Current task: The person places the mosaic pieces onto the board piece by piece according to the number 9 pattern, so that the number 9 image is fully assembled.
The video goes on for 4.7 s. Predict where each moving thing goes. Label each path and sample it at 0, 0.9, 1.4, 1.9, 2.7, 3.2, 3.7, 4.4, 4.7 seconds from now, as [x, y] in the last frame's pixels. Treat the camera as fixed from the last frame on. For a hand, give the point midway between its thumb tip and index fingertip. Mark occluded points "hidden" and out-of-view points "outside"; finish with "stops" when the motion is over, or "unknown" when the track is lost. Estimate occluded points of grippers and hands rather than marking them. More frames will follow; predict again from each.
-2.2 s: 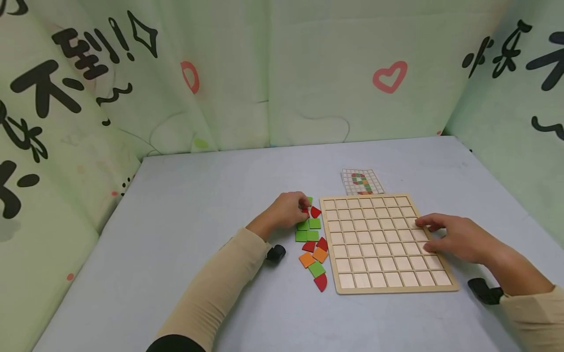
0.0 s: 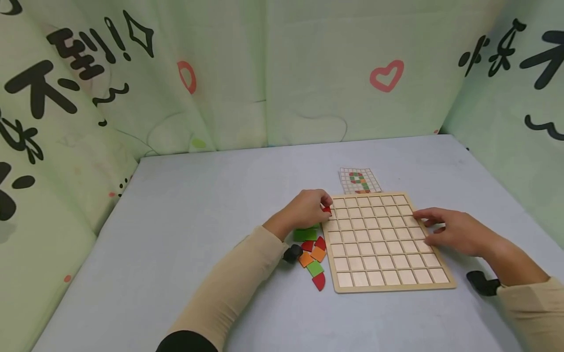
red quarter-circle mosaic piece: [327, 209] [341, 208] [348, 207] [352, 207] [354, 207] [359, 212] stops
left hand: [336, 210] [350, 209] [356, 208] [360, 208] [362, 208] [365, 210] [365, 210] [359, 211] [358, 207]

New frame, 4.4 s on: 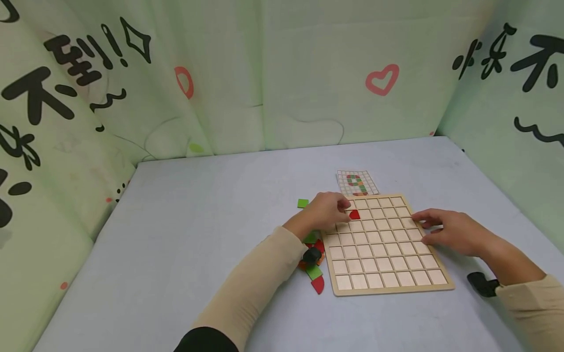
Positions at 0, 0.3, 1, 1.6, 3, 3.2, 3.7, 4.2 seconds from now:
left hand: [356, 212] [355, 209] [332, 199] [318, 201] [314, 205] stops

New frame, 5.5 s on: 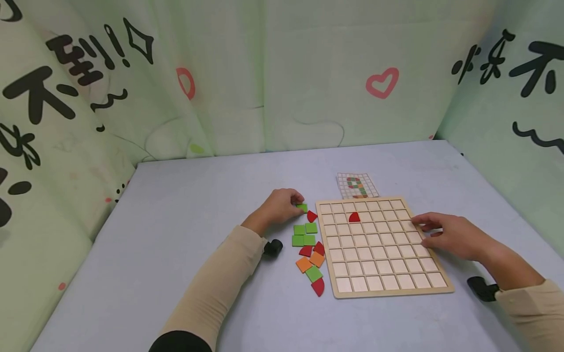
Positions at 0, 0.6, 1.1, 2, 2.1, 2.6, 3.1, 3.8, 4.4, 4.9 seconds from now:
green square mosaic piece: [302, 207] [311, 203] [322, 200] [347, 206] [350, 206] [355, 207] [363, 209] [365, 210] stops
left hand: [311, 206] [319, 200] [330, 198] [353, 203] [355, 204] [361, 205] [369, 207] [371, 208] [373, 209] [373, 212]

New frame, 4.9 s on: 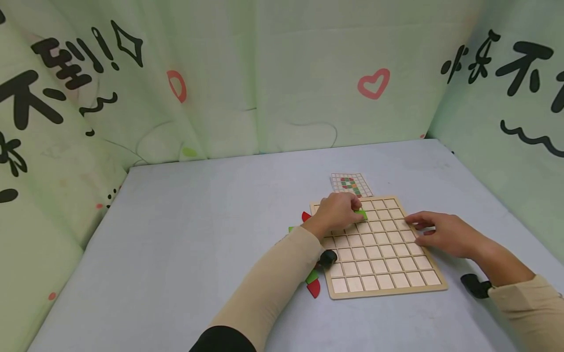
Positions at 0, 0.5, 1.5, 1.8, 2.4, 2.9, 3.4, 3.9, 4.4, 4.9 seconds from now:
left hand: [367, 211] [367, 213] [366, 213] [366, 213] [366, 214] [363, 214] [360, 212] [354, 207] [342, 207] [325, 210]

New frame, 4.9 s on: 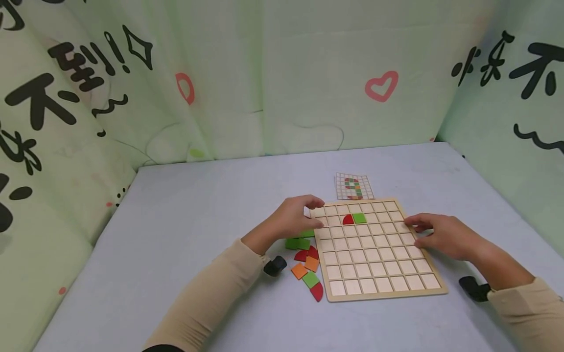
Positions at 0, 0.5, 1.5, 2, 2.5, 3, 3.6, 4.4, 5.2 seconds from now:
red quarter-circle mosaic piece: [308, 220] [308, 220] [306, 217] [304, 218] [304, 216] [303, 217] [303, 217] [317, 213] [332, 210]
left hand: [330, 213] [314, 215] [315, 216] [313, 216] [313, 216] [312, 215] [311, 216] [324, 211] [339, 209]

